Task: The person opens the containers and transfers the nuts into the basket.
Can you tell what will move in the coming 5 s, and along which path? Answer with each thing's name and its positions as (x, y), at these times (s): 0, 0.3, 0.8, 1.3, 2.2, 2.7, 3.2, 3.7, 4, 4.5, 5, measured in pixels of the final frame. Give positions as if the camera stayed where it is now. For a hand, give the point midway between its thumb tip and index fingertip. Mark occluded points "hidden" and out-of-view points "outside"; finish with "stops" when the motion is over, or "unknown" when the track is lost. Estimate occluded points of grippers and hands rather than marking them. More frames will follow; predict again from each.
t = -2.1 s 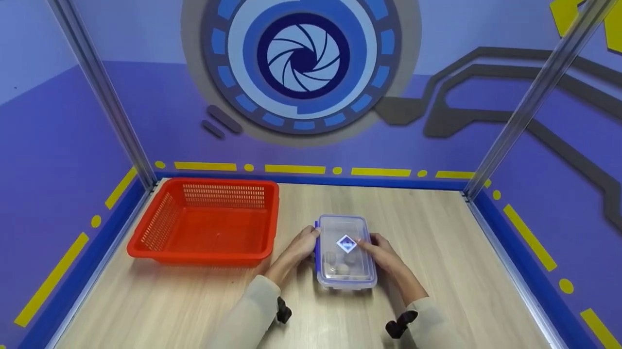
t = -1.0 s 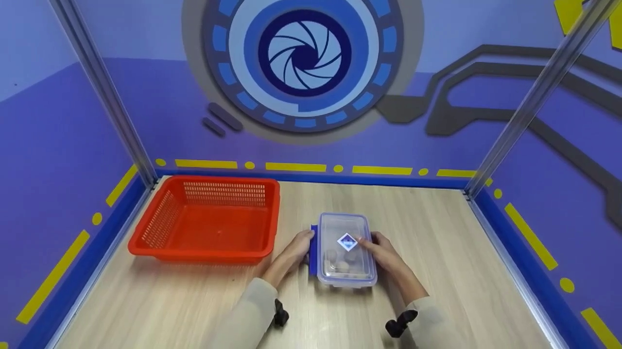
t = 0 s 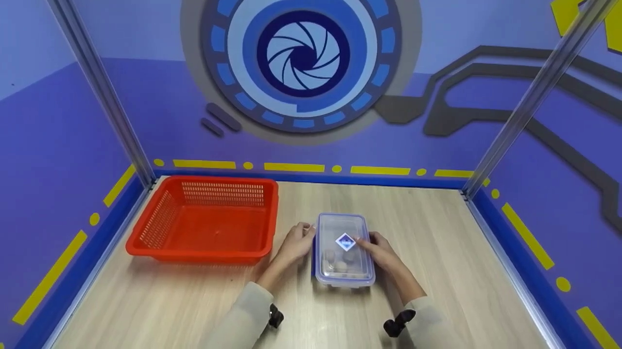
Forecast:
clear plastic lid with diamond sticker: (344, 247) (345, 247) (346, 247) (345, 247) (345, 246) (347, 241) (354, 235) (366, 229) (376, 222) (384, 218) (394, 214)
left hand: (317, 229) (321, 231) (320, 234) (322, 237) (324, 241) (325, 234) (331, 228) (343, 220) (352, 214) (360, 211) (372, 203)
right hand: (363, 239) (365, 241) (372, 236) (373, 242) (371, 247) (374, 241) (379, 235) (392, 227) (403, 222) (410, 220) (421, 215)

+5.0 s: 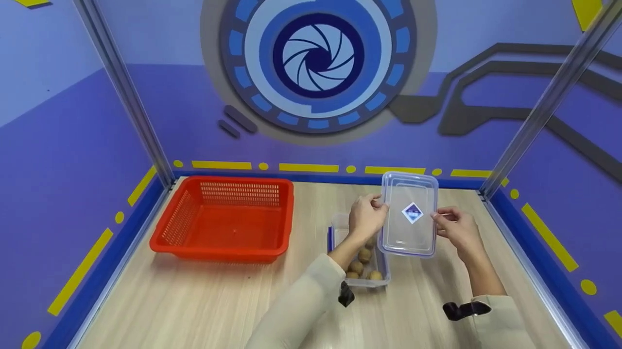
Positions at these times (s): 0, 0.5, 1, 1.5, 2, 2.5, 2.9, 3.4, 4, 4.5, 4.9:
clear plastic lid with diamond sticker: (409, 213) (420, 209) (426, 207) (434, 215) (435, 223) (441, 235) (441, 243) (437, 252) stops
left hand: (387, 203) (395, 200) (399, 202) (404, 214) (409, 222) (421, 240) (419, 249) (414, 257) (413, 261) stops
right hand: (438, 215) (453, 208) (459, 208) (468, 215) (461, 225) (469, 238) (468, 246) (463, 257) stops

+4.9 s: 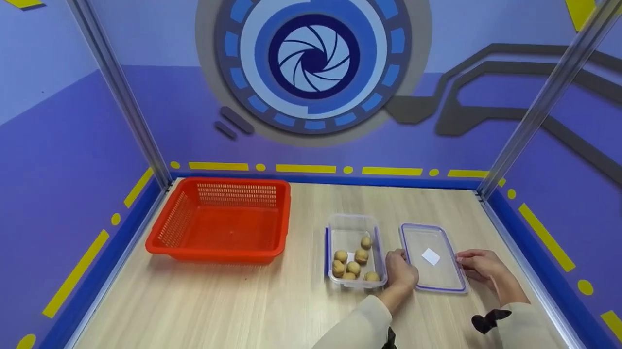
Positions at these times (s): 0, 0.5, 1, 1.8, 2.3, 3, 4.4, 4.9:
left hand: (409, 263) (413, 266) (422, 255) (381, 230) (368, 230) (370, 235) (370, 241) (368, 244)
right hand: (458, 262) (459, 262) (458, 250) (413, 227) (391, 235) (380, 242) stops

